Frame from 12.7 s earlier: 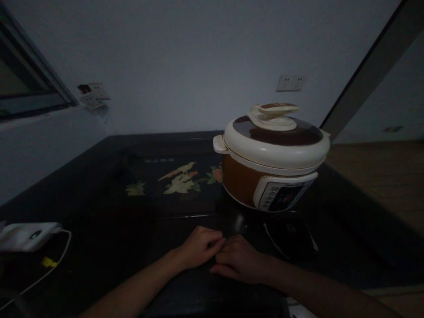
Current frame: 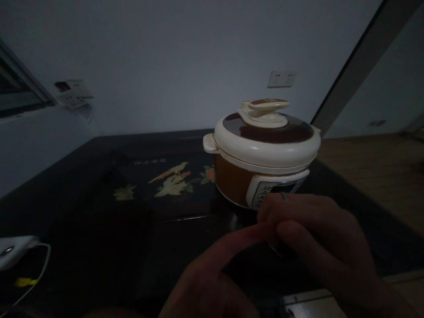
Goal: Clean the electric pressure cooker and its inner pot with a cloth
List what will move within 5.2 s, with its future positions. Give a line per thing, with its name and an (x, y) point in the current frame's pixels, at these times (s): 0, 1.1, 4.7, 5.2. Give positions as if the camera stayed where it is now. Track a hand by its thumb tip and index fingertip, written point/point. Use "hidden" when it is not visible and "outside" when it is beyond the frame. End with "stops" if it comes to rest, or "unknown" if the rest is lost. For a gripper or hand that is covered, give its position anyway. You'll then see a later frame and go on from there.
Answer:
black smartphone: hidden (284, 231) (128, 241) (121, 236)
left hand: (212, 267)/(267, 234) outside (160, 235)/(167, 215) (161, 229)/(167, 210)
right hand: (273, 222)/(283, 249) (248, 253)/(248, 263) unknown

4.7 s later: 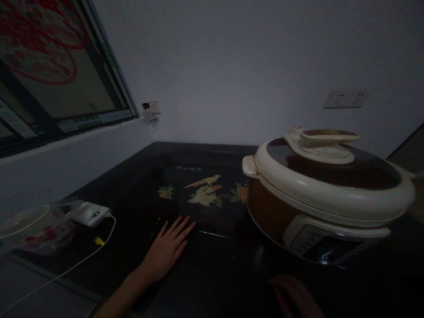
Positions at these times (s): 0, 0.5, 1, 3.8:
brown and cream electric pressure cooker: (323, 196) (323, 196) (323, 196) (303, 185)
black smartphone: (162, 237) (160, 231) (285, 283) (285, 283)
left hand: (186, 241)/(195, 224) (188, 235)/(197, 220) (222, 157)/(226, 151) (238, 147)/(246, 137)

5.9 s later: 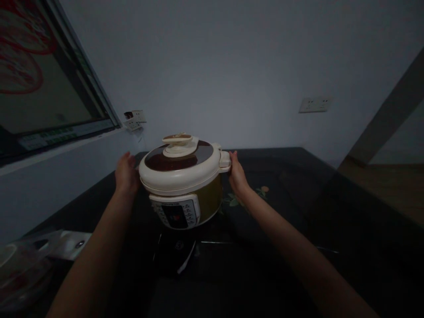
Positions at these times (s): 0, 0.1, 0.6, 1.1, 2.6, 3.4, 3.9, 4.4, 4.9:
left hand: (132, 155)/(129, 150) (122, 156)/(111, 149) (276, 261)/(284, 263) (259, 257)/(267, 260) (261, 264)/(269, 265) stops
right hand: (236, 152)/(225, 153) (245, 154)/(233, 156) (269, 231)/(256, 233) (267, 253)/(253, 240) (261, 257)/(250, 243) stops

